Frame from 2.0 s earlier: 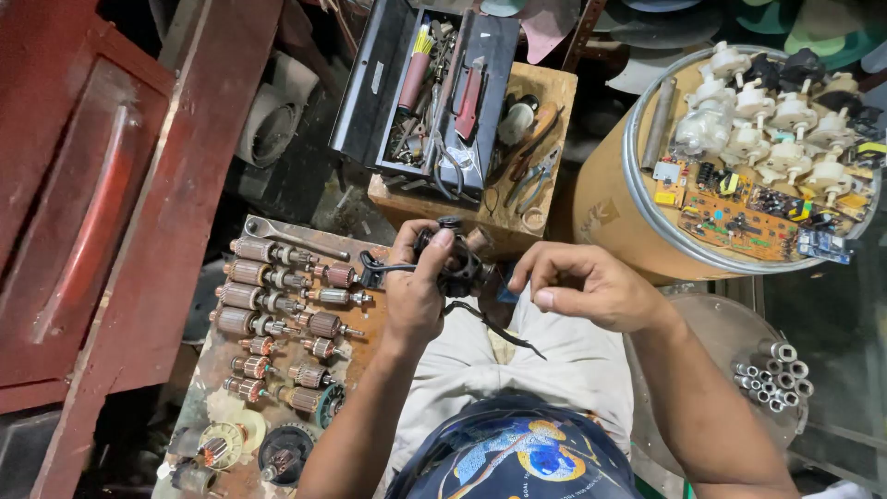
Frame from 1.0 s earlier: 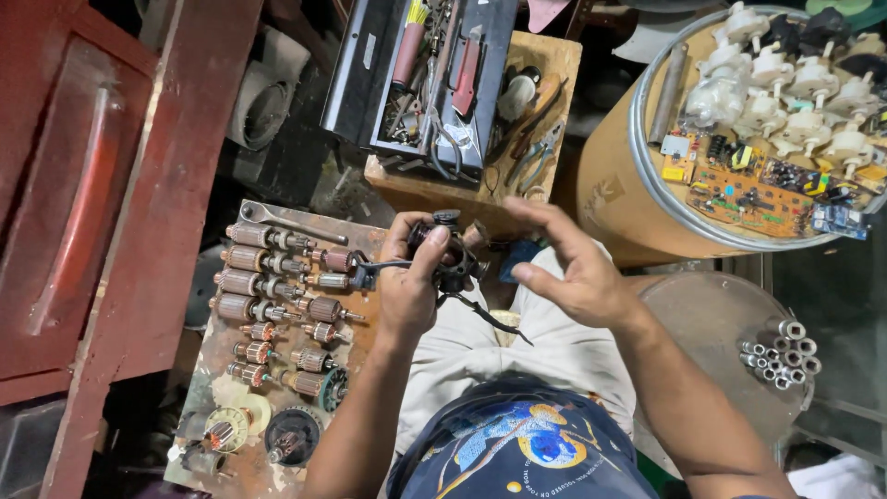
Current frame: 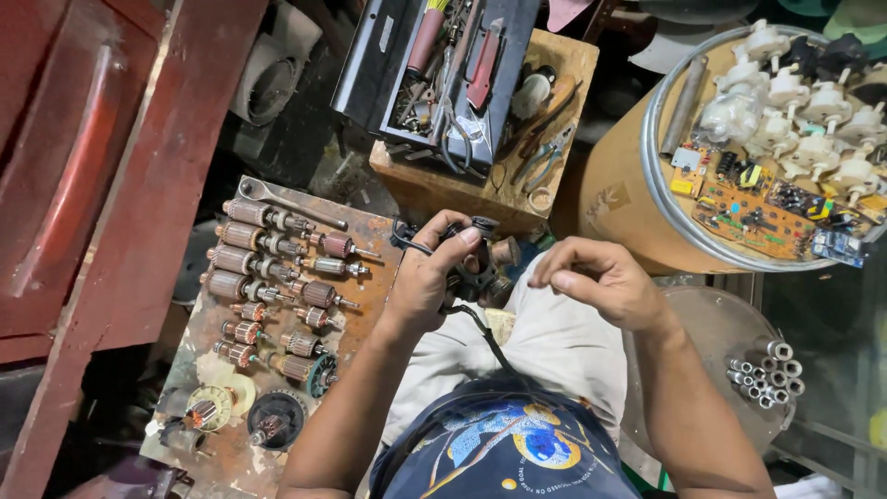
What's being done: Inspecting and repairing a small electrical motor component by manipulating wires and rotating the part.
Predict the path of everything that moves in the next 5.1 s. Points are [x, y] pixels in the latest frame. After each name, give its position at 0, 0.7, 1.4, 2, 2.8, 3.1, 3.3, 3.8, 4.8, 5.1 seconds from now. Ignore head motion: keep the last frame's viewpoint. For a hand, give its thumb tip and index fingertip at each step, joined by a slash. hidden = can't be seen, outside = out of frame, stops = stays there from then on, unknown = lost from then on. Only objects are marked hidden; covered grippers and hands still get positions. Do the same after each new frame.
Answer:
left hand: [472, 232]/[473, 227] [471, 226]/[469, 221] [480, 248]/[476, 232] [486, 262]/[485, 244] [471, 245]/[470, 232] [469, 238]/[468, 226] [468, 245]/[467, 230] [480, 258]/[480, 240] [458, 229]/[458, 218] [468, 246]/[469, 232]
right hand: [556, 280]/[548, 284] [537, 271]/[528, 267] [607, 187]/[598, 184] [538, 262]/[519, 265] [555, 207]/[549, 207] [569, 233]/[566, 227] [579, 224]/[569, 211] [542, 307]/[539, 278] [547, 284]/[537, 285] [568, 209]/[561, 207]

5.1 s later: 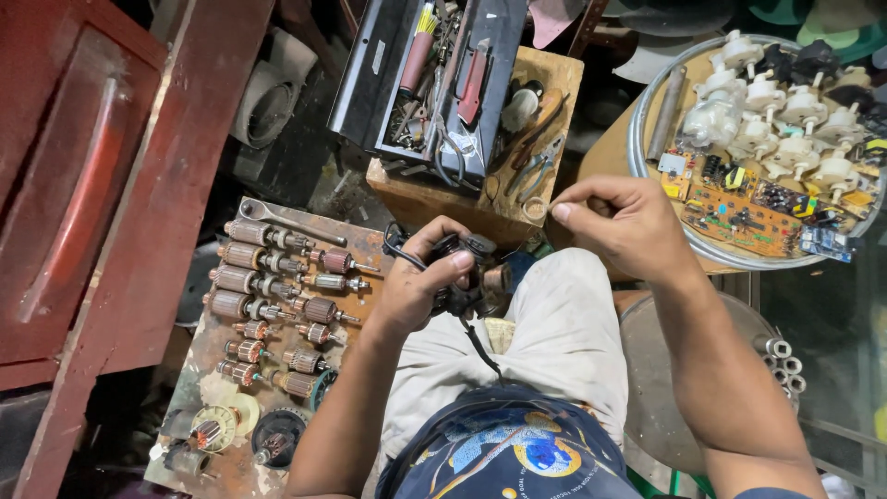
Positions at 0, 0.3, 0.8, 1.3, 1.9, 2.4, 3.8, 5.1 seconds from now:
small black motor stator with copper coils and cables: [466, 274] [456, 255] [454, 261] [470, 270] [450, 270] [438, 246] [455, 271] [481, 276]
left hand: [467, 253]/[468, 239] [461, 238]/[456, 231] [448, 232]/[453, 226] [468, 244]/[467, 235] [440, 233]/[452, 225] [428, 222]/[430, 213] [449, 238]/[460, 231] [488, 260]/[484, 243]
right hand: [565, 216]/[558, 214] [600, 252]/[592, 241] [551, 242]/[541, 190] [523, 246]/[513, 246] [570, 214]/[564, 216] [614, 243]/[609, 248] [557, 224]/[550, 225] [526, 239]/[519, 242]

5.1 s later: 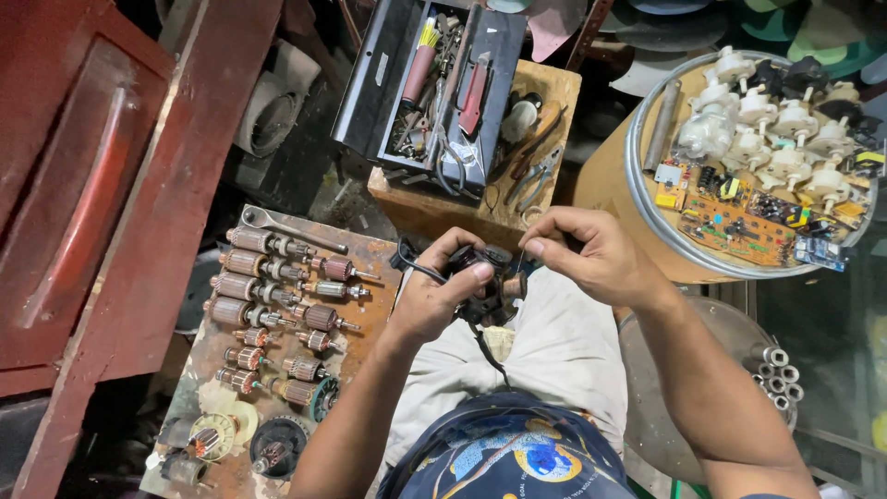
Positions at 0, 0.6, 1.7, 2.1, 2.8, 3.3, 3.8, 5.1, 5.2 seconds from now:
small black motor stator with copper coils and cables: [484, 283] [467, 262] [464, 263] [473, 269] [484, 279] [485, 273] [492, 275] [505, 270] [508, 272]
left hand: [491, 268]/[487, 251] [475, 246]/[466, 233] [461, 249]/[453, 236] [484, 255]/[475, 243] [500, 280]/[488, 256] [501, 278]/[488, 252] [495, 277]/[505, 288] [505, 291]/[514, 305] [512, 292]/[514, 304]
right hand: [528, 247]/[522, 250] [545, 275]/[532, 276] [510, 254]/[508, 249] [523, 233]/[520, 234] [541, 233]/[537, 237] [538, 237]/[532, 234] [545, 268]/[527, 278] [535, 282]/[538, 277] [538, 282]/[537, 279]

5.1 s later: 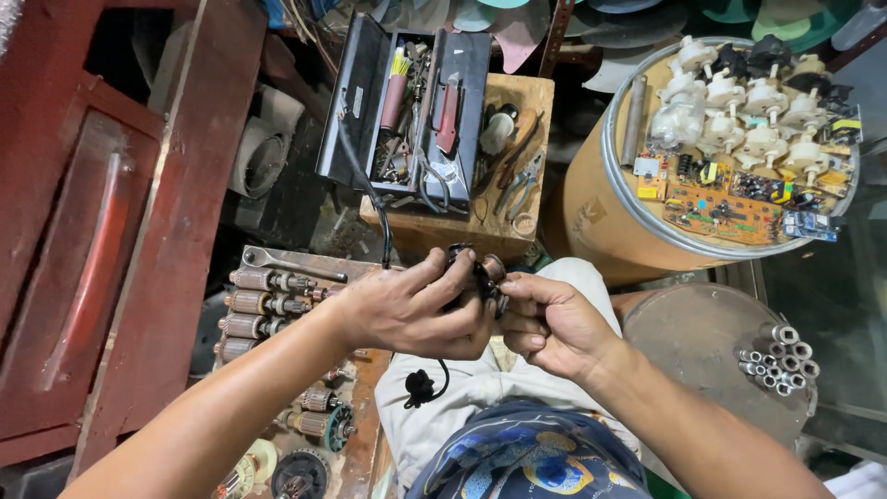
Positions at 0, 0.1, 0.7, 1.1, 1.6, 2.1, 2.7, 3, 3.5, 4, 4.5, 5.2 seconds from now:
small black motor stator with copper coils and cables: [473, 281] [475, 283] [443, 274] [461, 288] [452, 276] [461, 287] [439, 276] [448, 286] [361, 225] [419, 273] [438, 284] [447, 294]
left hand: [466, 303]/[480, 315] [474, 303]/[480, 315] [449, 257]/[437, 241] [447, 253]/[451, 254] [452, 251]/[448, 248] [460, 267]/[457, 259] [429, 246]/[430, 244] [443, 261]/[443, 254] [352, 211]/[334, 207] [412, 248]/[412, 241] [440, 266]/[432, 255] [440, 267]/[443, 262]
right hand: [508, 288]/[510, 283] [511, 288]/[508, 285] [534, 311]/[526, 306] [563, 267]/[553, 267] [546, 255]/[542, 252] [506, 238]/[501, 234] [517, 266]/[513, 260] [525, 226]/[522, 219] [512, 299]/[512, 290] [542, 247]/[525, 202] [499, 267]/[493, 266] [505, 261]/[503, 267]

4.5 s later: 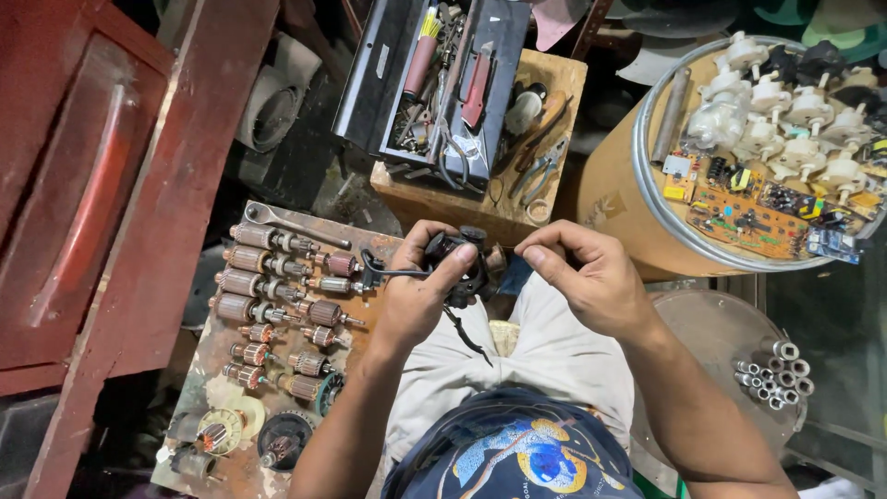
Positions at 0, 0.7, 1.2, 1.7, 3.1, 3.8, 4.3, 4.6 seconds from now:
small black motor stator with copper coils and cables: [460, 265] [467, 276] [455, 259] [467, 258] [468, 256] [467, 245] [481, 263] [464, 249]
left hand: [465, 247]/[456, 235] [464, 248]/[466, 244] [455, 228]/[456, 229] [475, 236]/[468, 233] [479, 238]/[469, 228] [484, 227]/[475, 221] [508, 255]/[493, 239] [461, 219]/[460, 216]
right hand: [528, 253]/[520, 251] [533, 247]/[529, 254] [542, 320]/[540, 324] [569, 290]/[559, 292] [570, 279]/[556, 278] [567, 297]/[558, 296] [572, 243]/[560, 243] [563, 284]/[552, 282]

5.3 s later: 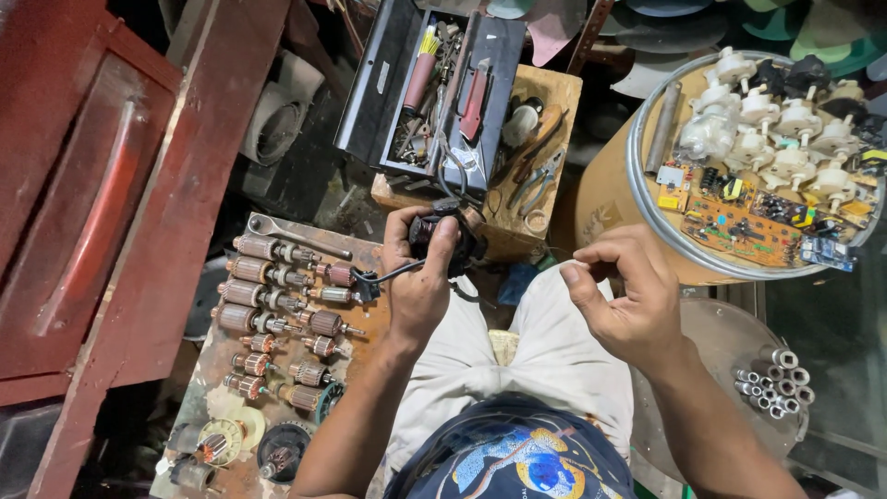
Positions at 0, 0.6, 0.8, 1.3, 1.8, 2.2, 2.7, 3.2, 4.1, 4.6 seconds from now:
small black motor stator with copper coils and cables: [446, 238] [446, 239] [447, 237] [458, 242] [471, 247] [477, 250] [467, 259] [465, 256] [461, 249] [480, 265]
left hand: [451, 219]/[439, 213] [459, 221]/[446, 213] [459, 224]/[444, 213] [470, 231]/[449, 217] [495, 247]/[467, 227] [497, 255]/[470, 234] [453, 226]/[456, 225] [472, 230]/[467, 230] [456, 218]/[457, 220] [498, 251]/[488, 243]
right hand: [569, 263]/[581, 252] [569, 260]/[553, 255] [564, 265]/[561, 238] [543, 241]/[553, 208] [510, 239]/[506, 244] [506, 237]/[504, 238] [523, 244]/[520, 241] [546, 283]/[538, 285] [547, 303]/[539, 300] [573, 264]/[561, 260]

